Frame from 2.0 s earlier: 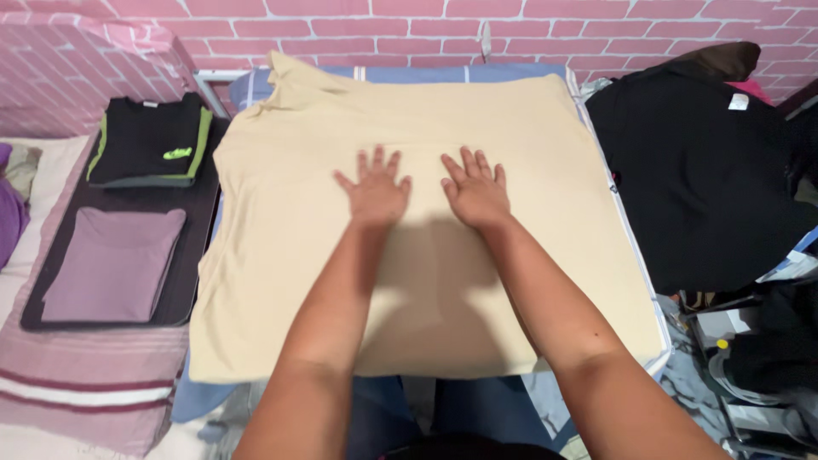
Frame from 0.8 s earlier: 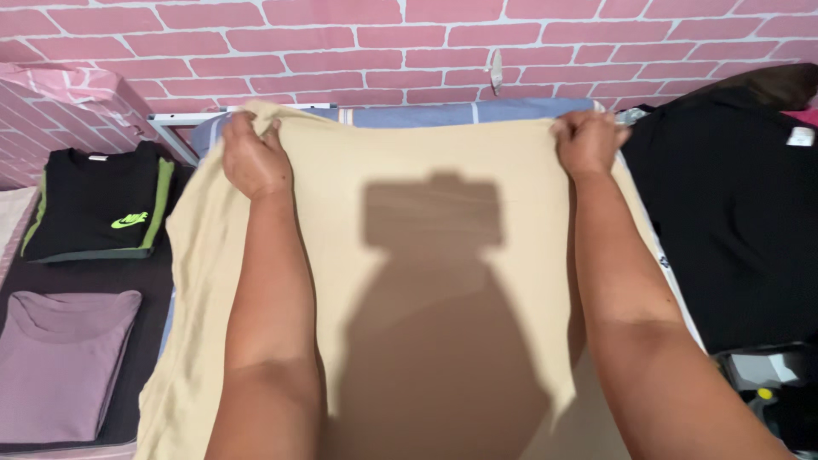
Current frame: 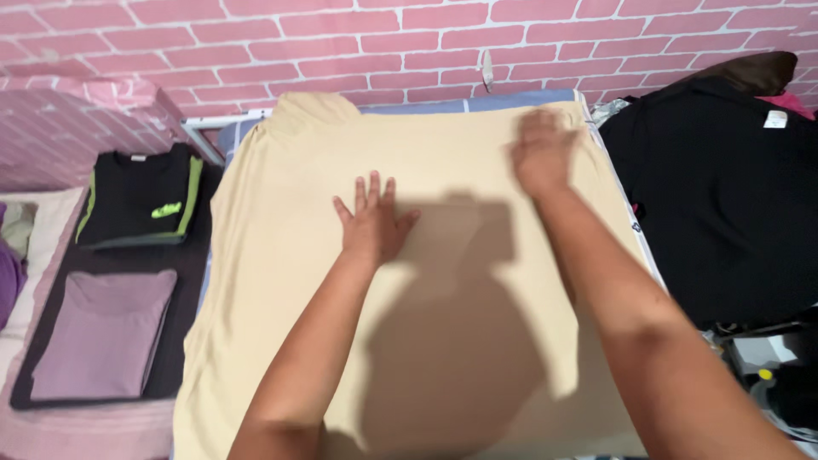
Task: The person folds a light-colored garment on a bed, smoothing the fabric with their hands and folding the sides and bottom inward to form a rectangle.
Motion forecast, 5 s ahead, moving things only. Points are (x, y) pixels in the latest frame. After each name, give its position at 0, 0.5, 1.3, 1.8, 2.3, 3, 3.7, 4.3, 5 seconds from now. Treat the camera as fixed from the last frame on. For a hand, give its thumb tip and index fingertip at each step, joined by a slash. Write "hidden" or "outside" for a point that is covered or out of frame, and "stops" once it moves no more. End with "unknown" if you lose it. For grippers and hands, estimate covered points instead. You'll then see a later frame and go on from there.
beige T-shirt: (422, 268) (422, 268) (422, 268) (422, 268) (422, 268) (422, 268) (421, 287) (425, 299) (414, 295)
left hand: (411, 212)/(386, 175) (300, 230)/(283, 203) (383, 309)/(363, 270) (314, 333)/(283, 299) (314, 335)/(281, 303) (300, 337)/(265, 306) (178, 335)/(170, 347) (368, 355)/(349, 306) (213, 398)/(171, 365)
right hand: (512, 145)/(527, 116) (507, 197)/(519, 166) (432, 306)/(440, 262) (516, 313)/(540, 270) (461, 306)/(466, 264) (511, 297)/(532, 261) (518, 307)/(530, 264) (395, 369)/(400, 313) (634, 369)/(657, 328)

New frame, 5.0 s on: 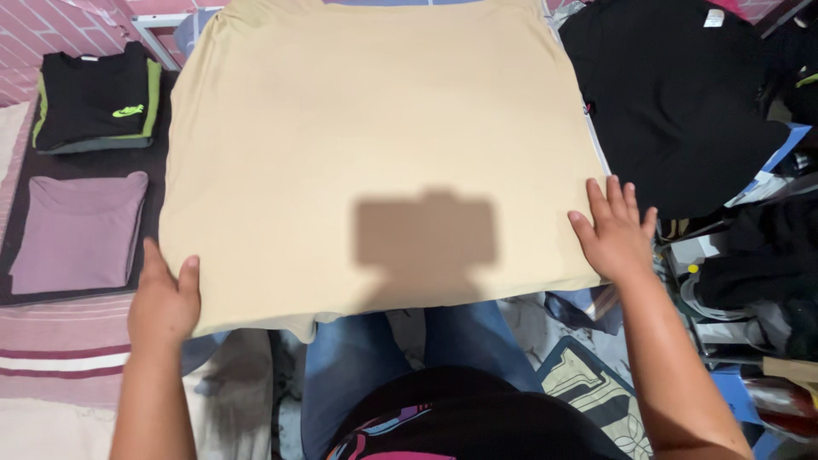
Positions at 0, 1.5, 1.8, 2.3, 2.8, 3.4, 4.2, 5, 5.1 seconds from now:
beige T-shirt: (381, 153) (381, 159) (382, 159) (379, 164) (363, 152) (367, 142) (373, 121) (371, 111) (372, 114)
left hand: (198, 258)/(151, 235) (162, 303)/(179, 291) (168, 287)/(187, 273) (176, 243)/(181, 236) (131, 198)/(141, 198) (125, 170)/(137, 161) (149, 120)/(152, 117) (176, 188)/(156, 180) (176, 196)/(155, 183)
right hand: (571, 213)/(591, 180) (611, 268)/(598, 240) (606, 250)/(597, 233) (585, 196)/(582, 187) (600, 147)/(599, 143) (592, 120)/(591, 117) (581, 86)/(579, 85) (581, 131)/(598, 109) (575, 162)/(590, 138)

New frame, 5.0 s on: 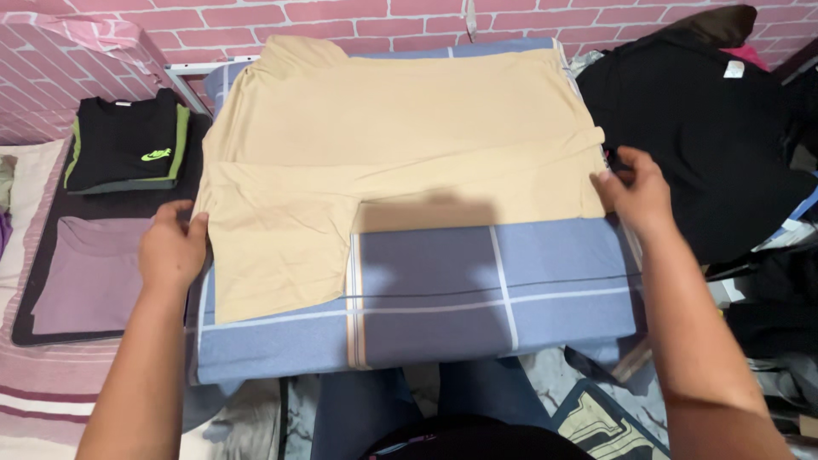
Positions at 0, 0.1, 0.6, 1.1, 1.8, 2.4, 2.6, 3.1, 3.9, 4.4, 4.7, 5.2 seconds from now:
beige T-shirt: (394, 151) (396, 153) (387, 155) (381, 161) (380, 160) (382, 161) (380, 158) (386, 174) (400, 203) (396, 213) (396, 218) (406, 206)
left hand: (206, 219)/(189, 210) (206, 226)/(187, 214) (169, 213)/(169, 210) (190, 226)/(184, 219) (185, 217)/(186, 208) (164, 218)/(172, 206) (157, 226)/(177, 216) (140, 252)/(162, 245) (218, 320)/(196, 320) (195, 305)/(195, 317) (178, 272)/(197, 288) (200, 185)/(223, 181)
right hand: (601, 175)/(618, 154) (595, 205)/(611, 183) (578, 208)/(574, 205) (577, 209)/(573, 207) (572, 216)/(569, 210) (563, 214)/(557, 208) (570, 210)/(564, 208) (609, 232)/(603, 230) (414, 324)/(400, 300) (349, 307)/(361, 318) (346, 311)/(370, 326) (380, 154)/(364, 162)

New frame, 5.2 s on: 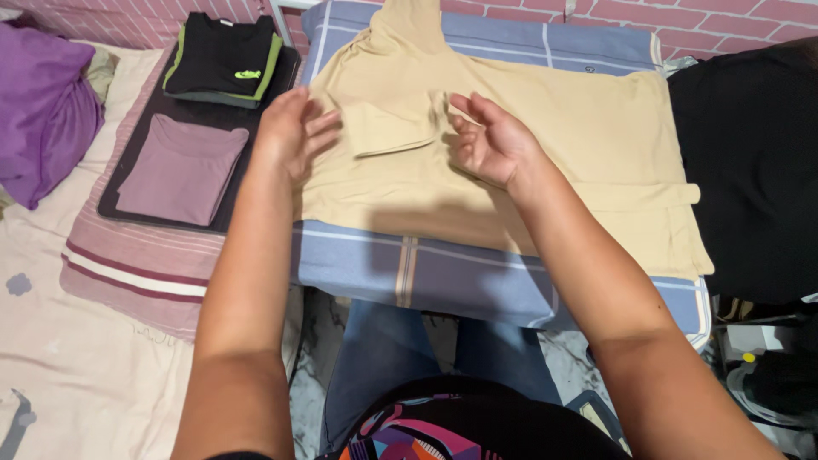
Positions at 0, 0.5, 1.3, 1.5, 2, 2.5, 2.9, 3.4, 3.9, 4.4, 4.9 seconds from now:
left hand: (302, 94)/(320, 97) (269, 187)/(256, 198) (272, 184)/(268, 184) (276, 190)/(266, 199) (273, 190)/(268, 197) (251, 192)/(251, 178) (271, 209)/(263, 201) (246, 198)/(232, 194) (257, 219)/(242, 218) (423, 216)/(424, 192) (378, 176)/(356, 154)
right hand: (476, 97)/(459, 102) (653, 203)/(656, 188) (658, 175)/(682, 149) (666, 195)/(678, 192) (672, 248)/(682, 231) (716, 266)/(717, 238) (699, 279)/(705, 244) (694, 276)/(710, 249) (698, 282)/(725, 251) (452, 224)/(455, 185) (542, 213)/(556, 177)

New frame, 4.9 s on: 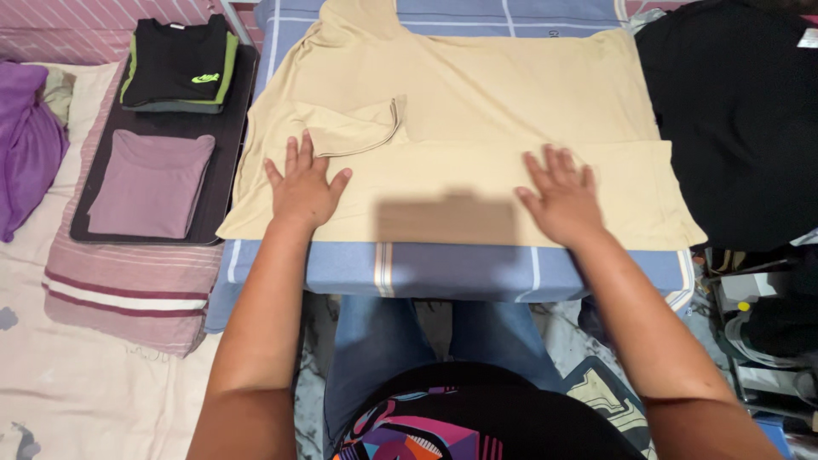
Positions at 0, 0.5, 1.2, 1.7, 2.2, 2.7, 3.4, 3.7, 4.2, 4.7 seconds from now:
beige T-shirt: (447, 141) (448, 137) (454, 133) (475, 133) (460, 136) (444, 134) (443, 125) (467, 113) (485, 117) (498, 116)
left hand: (349, 173)/(324, 153) (310, 149)/(300, 125) (315, 128)/(298, 135) (462, 144)/(461, 112) (635, 202)/(624, 158) (595, 172)/(591, 135) (627, 139)/(622, 116) (658, 144)/(661, 128) (682, 136)/(689, 128) (709, 115)/(709, 113)
right hand: (518, 190)/(528, 153) (646, 149)/(674, 122) (718, 177)/(720, 187) (683, 232)/(695, 238) (702, 221)/(721, 213) (625, 156)/(646, 132) (698, 229)/(688, 226) (673, 221)/(673, 225) (671, 230)/(682, 228) (681, 228)/(688, 228)

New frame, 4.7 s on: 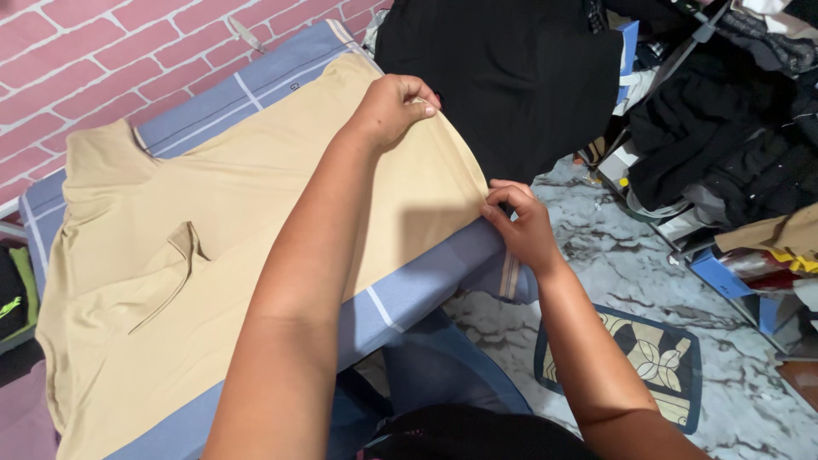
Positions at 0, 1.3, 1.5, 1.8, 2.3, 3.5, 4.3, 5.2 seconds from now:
left hand: (435, 112)/(435, 109) (464, 192)/(455, 170) (476, 234)/(473, 215) (461, 227)/(470, 210) (455, 239)/(464, 222) (403, 231)/(353, 190) (311, 271)/(268, 248) (361, 243)/(326, 218)
right hand: (482, 209)/(487, 205) (484, 211)/(496, 192) (493, 205)/(498, 189) (487, 229)/(479, 203) (496, 212)/(487, 207) (393, 178)/(405, 137) (365, 214)/(362, 174) (365, 243)/(355, 205)

